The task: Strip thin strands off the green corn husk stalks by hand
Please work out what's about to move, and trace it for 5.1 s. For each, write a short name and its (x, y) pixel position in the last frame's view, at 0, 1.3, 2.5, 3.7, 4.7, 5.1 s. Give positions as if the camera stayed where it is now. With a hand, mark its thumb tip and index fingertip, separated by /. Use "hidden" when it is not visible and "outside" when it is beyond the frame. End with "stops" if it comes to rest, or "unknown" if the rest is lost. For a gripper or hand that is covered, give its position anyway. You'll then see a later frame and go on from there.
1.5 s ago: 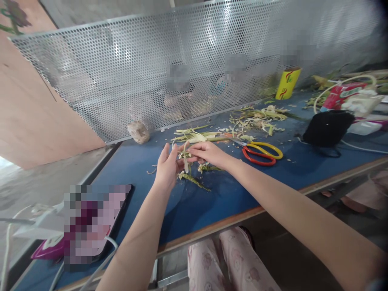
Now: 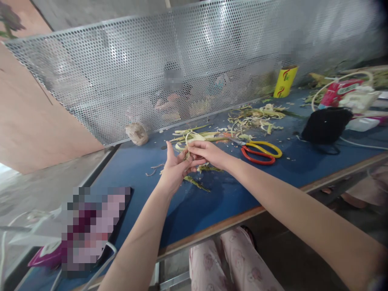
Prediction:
left hand: (195, 159)/(168, 142) (185, 150)/(171, 143) (179, 150)/(171, 146) (189, 155)/(171, 142) (189, 158)/(180, 144) (187, 158)/(180, 145)
right hand: (188, 149)/(187, 153) (191, 159)/(184, 158) (199, 153)/(186, 144) (189, 151)/(187, 154) (190, 153)/(187, 155) (191, 154)/(190, 154)

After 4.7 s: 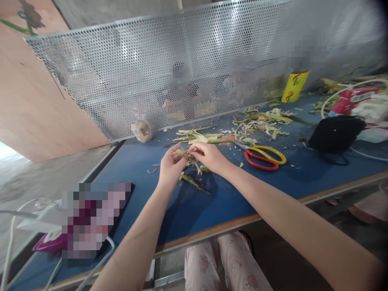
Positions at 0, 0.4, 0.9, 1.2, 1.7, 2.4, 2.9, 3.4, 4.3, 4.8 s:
left hand: (190, 158)/(183, 144) (188, 158)/(183, 144) (191, 155)/(184, 144) (192, 155)/(186, 145) (188, 155)/(182, 147) (191, 159)/(182, 147) (193, 162)/(169, 145) (189, 165)/(167, 144) (193, 160)/(174, 143) (194, 161)/(178, 144)
right hand: (192, 154)/(189, 156) (192, 154)/(191, 154) (192, 155)/(193, 153) (192, 153)/(195, 152) (194, 155)/(190, 150) (190, 158)/(192, 161) (190, 156)/(195, 151) (190, 157)/(197, 155) (190, 156)/(195, 156) (190, 156)/(192, 156)

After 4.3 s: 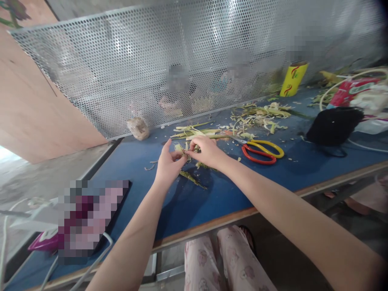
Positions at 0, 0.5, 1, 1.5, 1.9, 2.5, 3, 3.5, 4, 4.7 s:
left hand: (190, 156)/(171, 139) (191, 157)/(174, 140) (188, 155)/(172, 144) (192, 162)/(181, 142) (193, 160)/(184, 141) (194, 158)/(184, 141) (193, 156)/(182, 138) (189, 153)/(179, 143) (190, 155)/(182, 144) (188, 155)/(182, 147)
right hand: (186, 152)/(192, 152) (186, 152)/(189, 152) (188, 149)/(188, 153) (185, 156)/(185, 158) (188, 156)/(188, 150) (186, 149)/(189, 152) (186, 144)/(187, 147) (188, 153)/(192, 157) (191, 157)/(194, 159) (188, 158)/(192, 159)

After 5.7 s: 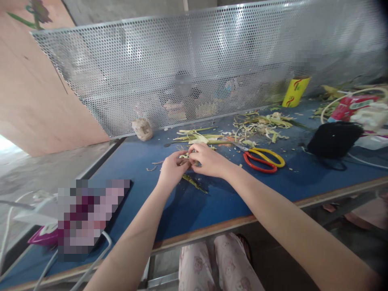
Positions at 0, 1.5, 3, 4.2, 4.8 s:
left hand: (191, 163)/(189, 153) (191, 156)/(186, 149) (183, 154)/(182, 148) (186, 153)/(179, 144) (192, 155)/(183, 144)
right hand: (192, 165)/(194, 167) (193, 158)/(188, 154) (192, 157)/(191, 158) (189, 150)/(188, 152) (193, 148)/(195, 151)

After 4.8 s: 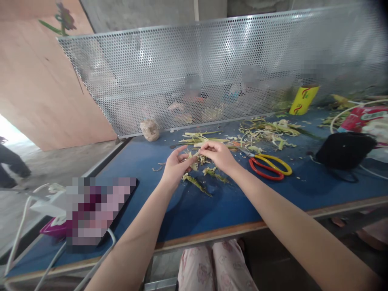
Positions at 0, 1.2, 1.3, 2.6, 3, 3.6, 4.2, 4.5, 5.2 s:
left hand: (199, 157)/(190, 146) (204, 163)/(196, 149) (202, 162)/(195, 148) (199, 158)/(190, 149) (199, 160)/(186, 146) (197, 156)/(183, 143) (197, 155)/(182, 142) (194, 156)/(179, 139) (199, 160)/(174, 146)
right hand: (200, 151)/(202, 153) (198, 152)/(198, 153) (199, 151)/(197, 151) (198, 154)/(200, 161) (196, 156)/(195, 157) (199, 160)/(194, 149) (195, 158)/(195, 160) (195, 158)/(198, 166) (197, 154)/(199, 157)

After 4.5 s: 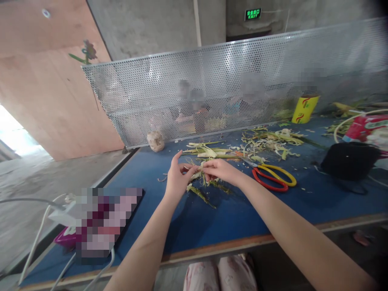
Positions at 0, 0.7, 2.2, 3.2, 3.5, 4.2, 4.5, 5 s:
left hand: (198, 167)/(184, 151) (203, 171)/(180, 157) (198, 164)/(183, 153) (200, 166)/(185, 155) (204, 171)/(190, 157) (203, 170)/(182, 156) (203, 170)/(181, 154) (201, 167)/(184, 153)
right hand: (199, 169)/(203, 177) (201, 165)/(204, 168) (197, 168)/(202, 172) (199, 166)/(201, 166) (199, 168)/(201, 167) (199, 169)/(197, 167) (201, 173)/(196, 167) (202, 171)/(196, 159)

